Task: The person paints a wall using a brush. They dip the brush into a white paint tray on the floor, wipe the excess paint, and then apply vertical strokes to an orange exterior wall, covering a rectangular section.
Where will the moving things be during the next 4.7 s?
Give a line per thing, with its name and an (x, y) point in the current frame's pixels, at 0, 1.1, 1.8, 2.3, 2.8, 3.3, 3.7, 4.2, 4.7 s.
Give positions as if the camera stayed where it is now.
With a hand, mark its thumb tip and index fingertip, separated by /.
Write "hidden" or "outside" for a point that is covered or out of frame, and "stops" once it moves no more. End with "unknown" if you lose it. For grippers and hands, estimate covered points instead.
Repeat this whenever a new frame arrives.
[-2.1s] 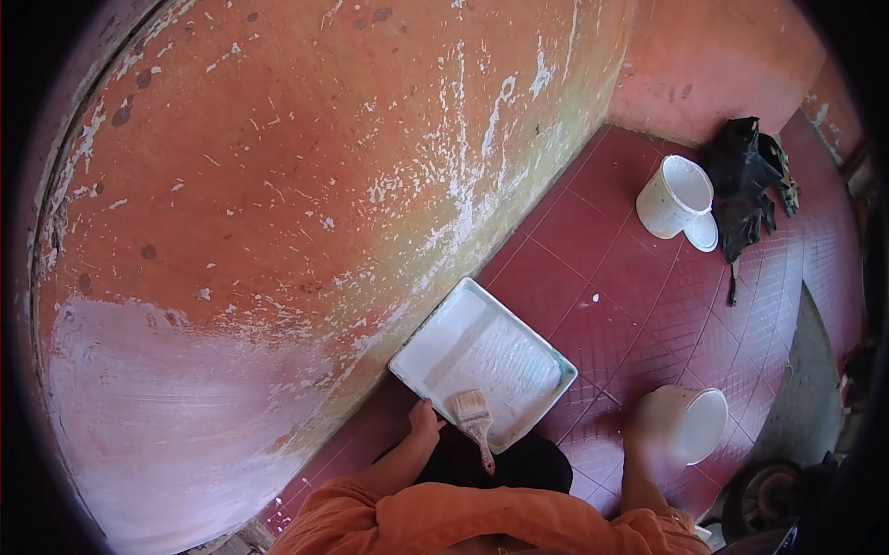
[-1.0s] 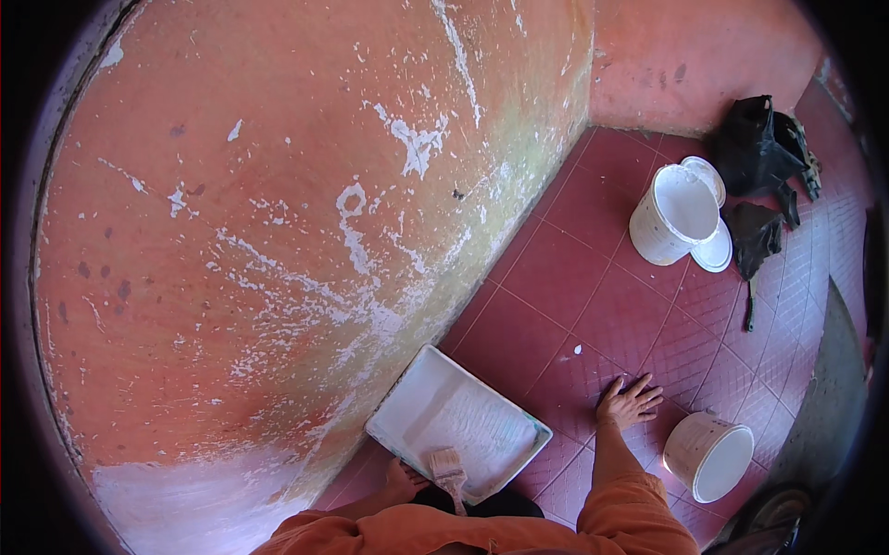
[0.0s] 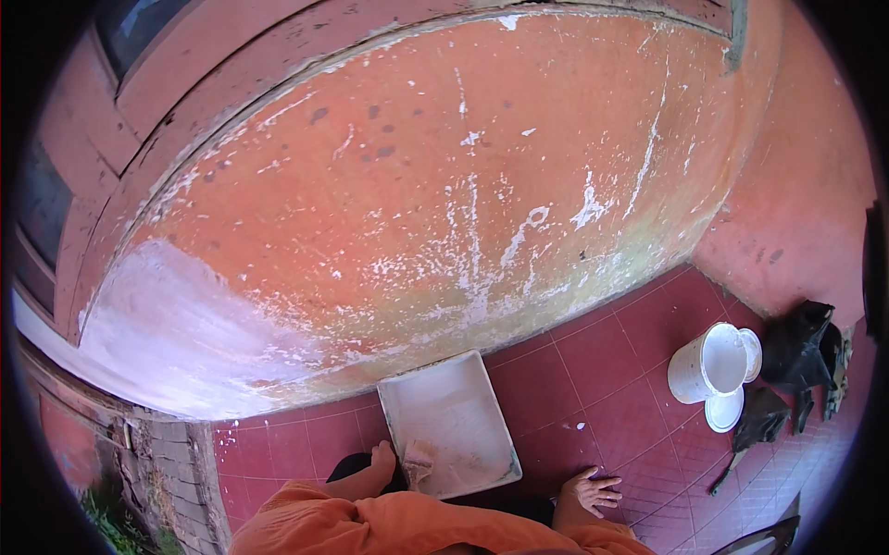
paintbrush with orange handle: (418, 465) (418, 465) (429, 464) (421, 440) (436, 430) (451, 399) (464, 400) (474, 404) (478, 387)
left hand: (384, 441)/(385, 448) (358, 461)/(354, 459) stops
right hand: (592, 467)/(617, 477) (499, 474)/(510, 473) (429, 504)/(447, 492) (418, 444)/(424, 439) (440, 448)/(437, 440) (453, 408)/(454, 398) (471, 411)/(468, 402) (490, 393)/(492, 397) (489, 384)/(488, 384)

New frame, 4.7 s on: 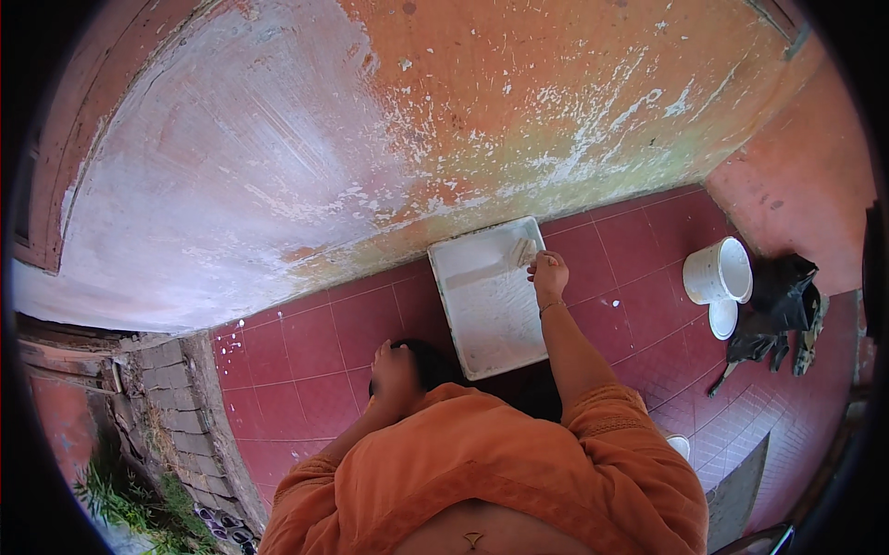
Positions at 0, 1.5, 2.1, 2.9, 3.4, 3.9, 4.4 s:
paintbrush with orange handle: (528, 255) (519, 292) (424, 38) (469, 226) outside (499, 187) (527, 226)
right hand: (539, 252)/(536, 254) (533, 316)/(529, 321) (431, 122)/(426, 115) (479, 252)/(481, 261) (504, 78)/(503, 53) (505, 231)/(509, 224) (548, 265)/(542, 231)

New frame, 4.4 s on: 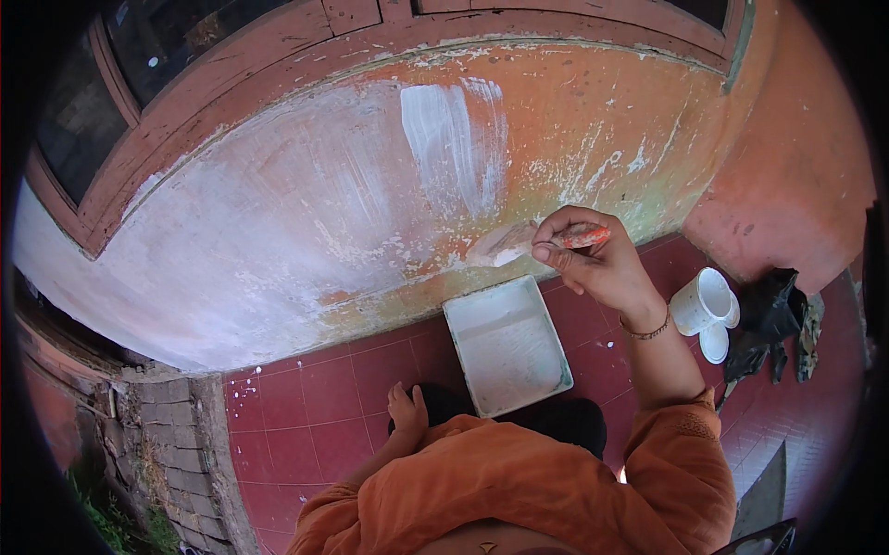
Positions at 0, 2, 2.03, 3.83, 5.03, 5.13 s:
paintbrush with orange handle: (525, 241) (423, 133) (421, 141) (390, 255) (360, 269) (333, 228)
right hand: (539, 255)/(534, 238) (452, 180)/(434, 161) (453, 201)/(436, 180) (406, 265)/(398, 255) (376, 276)/(370, 268) (348, 236)/(342, 226)

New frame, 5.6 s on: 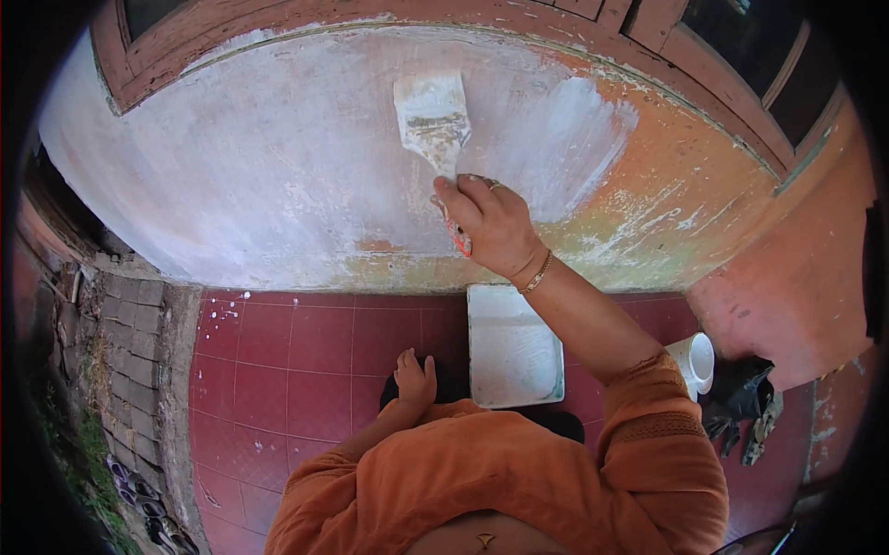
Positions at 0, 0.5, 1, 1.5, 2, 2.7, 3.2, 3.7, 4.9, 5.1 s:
paintbrush with orange handle: (438, 136) (439, 261) (553, 73) (486, 256) (601, 120) (538, 192) (556, 157) (554, 131) (520, 112) (508, 127)
right hand: (456, 211)/(442, 183) (450, 273)/(447, 267) (559, 127)/(565, 101) (500, 294)/(492, 280) (612, 137)/(611, 134) (547, 253)/(545, 227) (559, 225)/(565, 197) (560, 217)/(567, 186) (523, 194)/(528, 169) (515, 207)/(519, 178)

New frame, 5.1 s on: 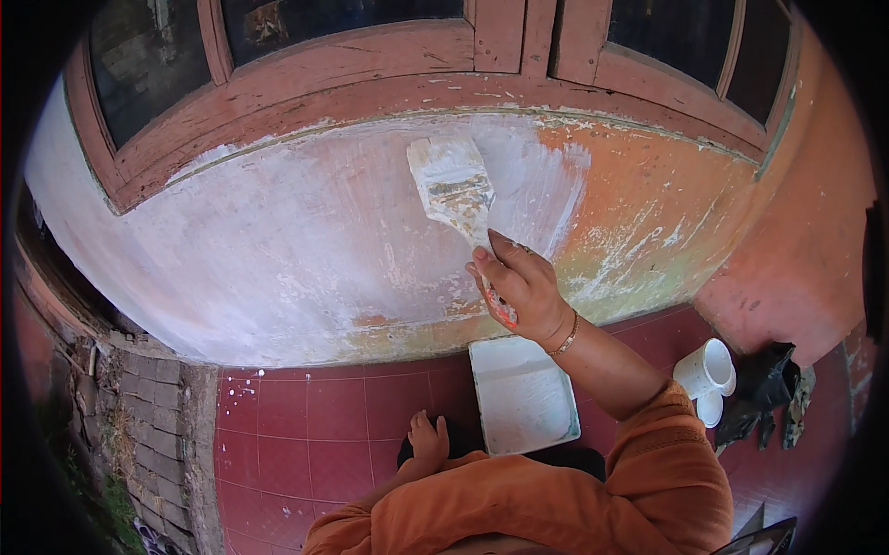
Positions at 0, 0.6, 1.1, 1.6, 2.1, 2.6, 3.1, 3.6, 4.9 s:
paintbrush with orange handle: (458, 201) (433, 192) (410, 196) (393, 207) (372, 235) (353, 220) (380, 221) (444, 205) (582, 263)
right hand: (480, 276)/(475, 251) (454, 269)/(443, 251) (429, 269)/(422, 252) (414, 277)/(402, 260) (401, 298)/(384, 281) (386, 285)/(368, 268) (409, 289)/(393, 270) (470, 280)/(459, 258) (590, 290)/(598, 280)

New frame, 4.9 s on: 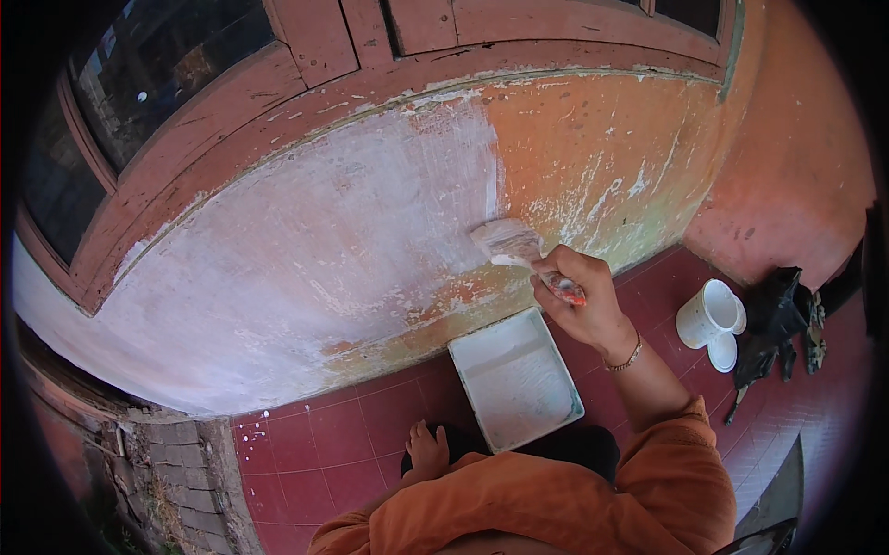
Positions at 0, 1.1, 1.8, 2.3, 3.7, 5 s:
paintbrush with orange handle: (520, 251) (519, 273) (568, 86) (506, 276) (506, 297) (429, 180)
right hand: (537, 280)/(543, 267) (521, 319)/(528, 305) (595, 123)/(593, 119) (512, 318)/(515, 306) (513, 322)/(519, 313) (477, 246)/(463, 223)

